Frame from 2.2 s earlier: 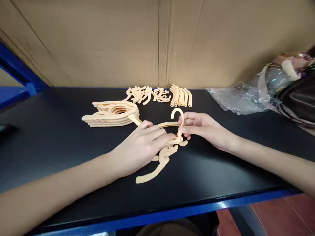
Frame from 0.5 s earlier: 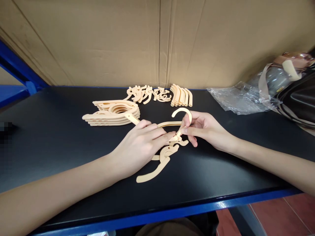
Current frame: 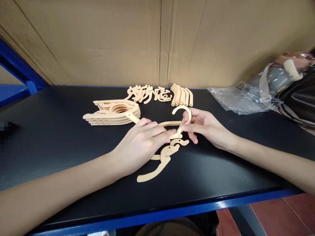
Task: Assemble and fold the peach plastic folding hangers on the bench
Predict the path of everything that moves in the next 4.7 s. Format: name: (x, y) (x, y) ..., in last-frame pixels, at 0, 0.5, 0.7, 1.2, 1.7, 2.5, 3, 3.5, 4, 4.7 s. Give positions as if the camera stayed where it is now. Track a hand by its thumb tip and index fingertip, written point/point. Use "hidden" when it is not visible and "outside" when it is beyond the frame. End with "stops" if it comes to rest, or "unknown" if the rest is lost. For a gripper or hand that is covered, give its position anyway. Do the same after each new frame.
peach plastic hanger hook: (187, 113) (191, 115) (191, 115) (171, 105) (163, 109) (163, 108) (161, 105) (161, 103) (163, 105) (164, 107)
peach curved hanger arm: (149, 127) (147, 132) (146, 135) (150, 131) (143, 141) (144, 141) (143, 141) (143, 140) (144, 141) (145, 143)
peach curved hanger arm: (171, 123) (171, 123) (171, 123) (176, 123) (178, 130) stops
left hand: (168, 139)/(174, 134) (170, 136)/(169, 134) (170, 138)/(169, 136) (166, 130)/(165, 132) (163, 127)/(161, 130) (165, 125)/(166, 132) (164, 121)/(169, 124) (164, 121)/(168, 125) (165, 124)/(170, 127) (167, 128)/(171, 130)
right hand: (180, 128)/(186, 126) (179, 137)/(188, 131) (178, 137)/(186, 133) (181, 128)/(176, 124) (184, 131)/(176, 129) (177, 136)/(184, 134) (181, 129)/(183, 132) (179, 138)/(181, 135) (180, 129)/(177, 129) (178, 132)/(180, 129)

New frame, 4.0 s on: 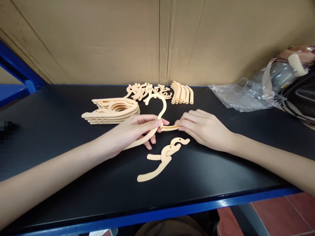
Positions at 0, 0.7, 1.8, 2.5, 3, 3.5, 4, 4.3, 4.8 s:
peach plastic hanger hook: (162, 102) (164, 105) (167, 109) (168, 106) (170, 104) (169, 106) (169, 107) (168, 108) (169, 111)
peach curved hanger arm: (177, 128) (178, 128) (179, 129) (179, 131) (179, 134) (179, 134) (180, 134) (179, 134) (178, 136)
left hand: (165, 121)/(170, 125) (167, 126)/(171, 128) (170, 133)/(171, 135) (165, 131)/(169, 136) (165, 131)/(171, 131) (166, 130)/(168, 141) (165, 134)/(166, 143) (164, 134)/(167, 140) (163, 136)/(161, 149)
right hand: (180, 127)/(177, 127) (178, 129)/(180, 127) (179, 130)/(181, 127) (178, 133)/(181, 130) (179, 137)/(181, 134) (179, 137)/(181, 137) (178, 137)/(181, 136) (178, 138)/(180, 137) (178, 140)/(181, 139)

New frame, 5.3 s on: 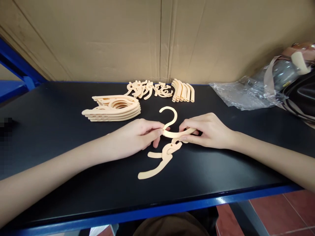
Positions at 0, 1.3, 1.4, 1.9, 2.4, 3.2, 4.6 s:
peach plastic hanger hook: (174, 113) (190, 98) (190, 100) (184, 121) (182, 123) hidden hidden
peach curved hanger arm: (147, 134) (192, 86) (191, 91) (180, 115) (178, 117) (176, 119) (177, 124)
peach curved hanger arm: (180, 134) (182, 131) (184, 131) (183, 126) (181, 129) (182, 127) (184, 130)
peach notched hanger extension piece: (161, 165) (161, 165) (161, 165) (161, 165) (163, 162) (158, 153) (134, 133)
left hand: (168, 131)/(157, 146) (171, 137)/(174, 132) (171, 136)/(173, 130) (167, 130)/(168, 127) (176, 161)/(182, 148) (169, 147)/(175, 139) (163, 131)/(146, 140)
right hand: (179, 139)/(183, 135) (198, 105)/(197, 105) (198, 105)/(196, 106) (191, 114)/(187, 121) (189, 116)/(184, 121) (181, 133)/(172, 129) (181, 137)/(173, 132)

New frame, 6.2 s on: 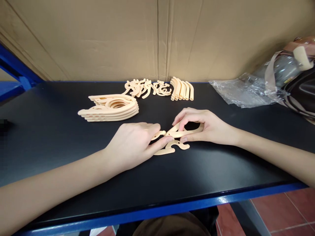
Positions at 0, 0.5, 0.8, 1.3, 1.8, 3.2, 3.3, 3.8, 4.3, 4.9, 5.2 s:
peach plastic hanger hook: hidden hidden hidden hidden hidden (181, 128) (181, 128) (182, 124) (182, 120) (183, 114) (183, 109)
peach curved hanger arm: (177, 127) (176, 127) (178, 125) (178, 126) (178, 127) (177, 117) (177, 117) (179, 112) (183, 115) (187, 111) (189, 106)
peach curved hanger arm: (186, 133) (184, 135) (184, 135) (184, 135) (185, 136) (178, 131) (178, 131) (184, 135) stops
peach notched hanger extension piece: (152, 138) (154, 141) (155, 140) (157, 140) (158, 142) (150, 125) (149, 125) (153, 134) (155, 137) (155, 138) (155, 135)
left hand: (171, 138)/(149, 143) (171, 141)/(151, 146) (169, 140)/(151, 146) (170, 140)/(153, 144) (172, 141)/(156, 147) (167, 126)/(158, 133) (167, 126)/(158, 134) (170, 132)/(162, 137) (173, 135)/(163, 140) (173, 137)/(152, 145) (170, 134)/(152, 141)
right hand: (181, 144)/(181, 135) (179, 144)/(180, 138) (178, 142)/(178, 138) (178, 142)/(180, 139) (177, 144)/(179, 142) (190, 123)/(171, 129) (189, 123)/(169, 126) (184, 119)/(174, 118) (179, 141)/(171, 133) (179, 142)/(177, 141) (178, 141)/(176, 140)

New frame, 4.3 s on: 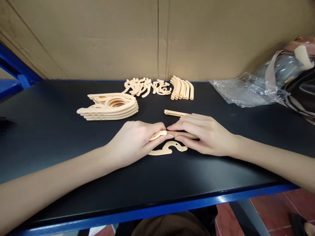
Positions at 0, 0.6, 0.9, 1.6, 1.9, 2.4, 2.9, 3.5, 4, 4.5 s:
peach plastic hanger hook: (182, 119) (183, 114) (183, 108) (185, 107) (184, 108) (184, 106) (184, 107) (183, 108) (183, 109) (180, 113)
peach curved hanger arm: (183, 115) (187, 111) (190, 106) (192, 103) (192, 104) (192, 102) (191, 102) (190, 103) (189, 104) (186, 106)
left hand: (172, 134)/(163, 139) (173, 137)/(152, 144) (170, 133)/(152, 141) (167, 130)/(155, 138) (166, 128)/(149, 141) (172, 138)/(148, 141) (175, 141)/(149, 142) (174, 142)/(149, 142) (175, 142)/(149, 142) (165, 131)/(151, 141)
right hand: (178, 140)/(171, 133) (178, 141)/(176, 140) (178, 140)/(176, 139) (178, 139)/(176, 137) stops

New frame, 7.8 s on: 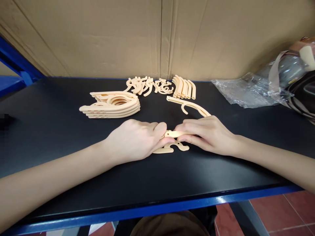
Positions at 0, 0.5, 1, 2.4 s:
left hand: (176, 141)/(154, 139) (176, 143)/(154, 140) (176, 143)/(155, 142) (169, 138)/(160, 145)

